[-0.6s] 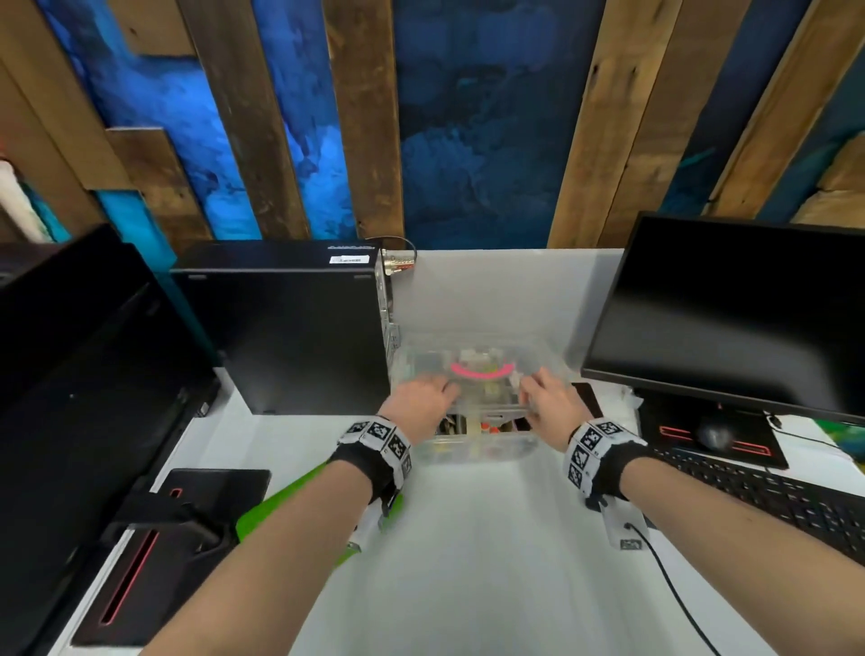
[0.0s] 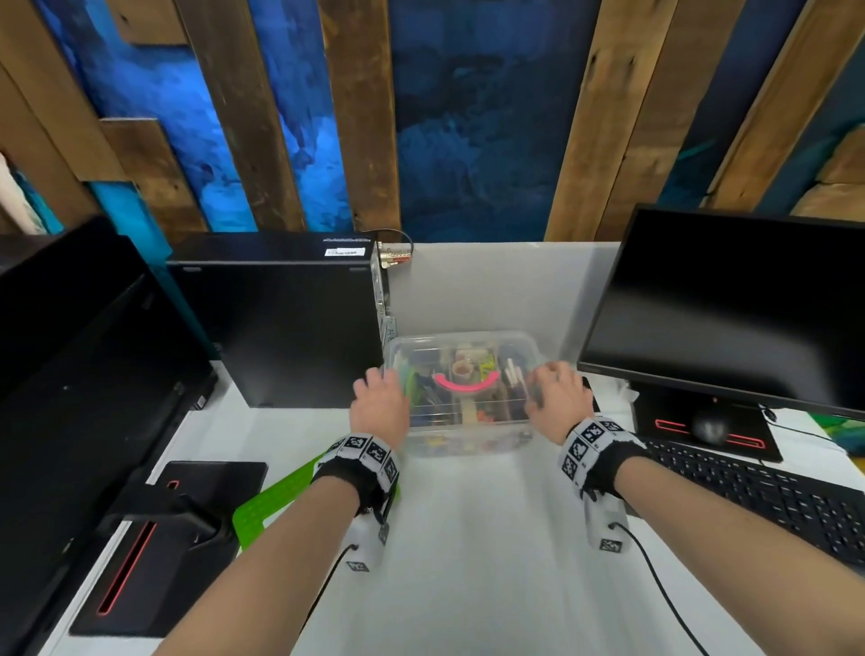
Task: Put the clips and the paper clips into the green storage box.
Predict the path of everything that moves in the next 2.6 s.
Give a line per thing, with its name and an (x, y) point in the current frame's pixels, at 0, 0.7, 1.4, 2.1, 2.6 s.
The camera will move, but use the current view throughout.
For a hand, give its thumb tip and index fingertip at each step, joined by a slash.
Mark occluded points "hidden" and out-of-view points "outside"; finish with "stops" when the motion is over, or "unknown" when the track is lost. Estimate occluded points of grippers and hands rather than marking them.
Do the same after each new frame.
clear plastic lid with pink handle: (464, 379) (484, 381) stops
left hand: (410, 393)/(392, 380) (419, 398)/(407, 395) (428, 383)/(417, 382) (464, 373)/(433, 364) (482, 384)/(451, 356)
right hand: (528, 402)/(528, 383) (551, 408)/(574, 387) (543, 385)/(554, 392) (524, 393)/(544, 365) (485, 339)/(488, 336)

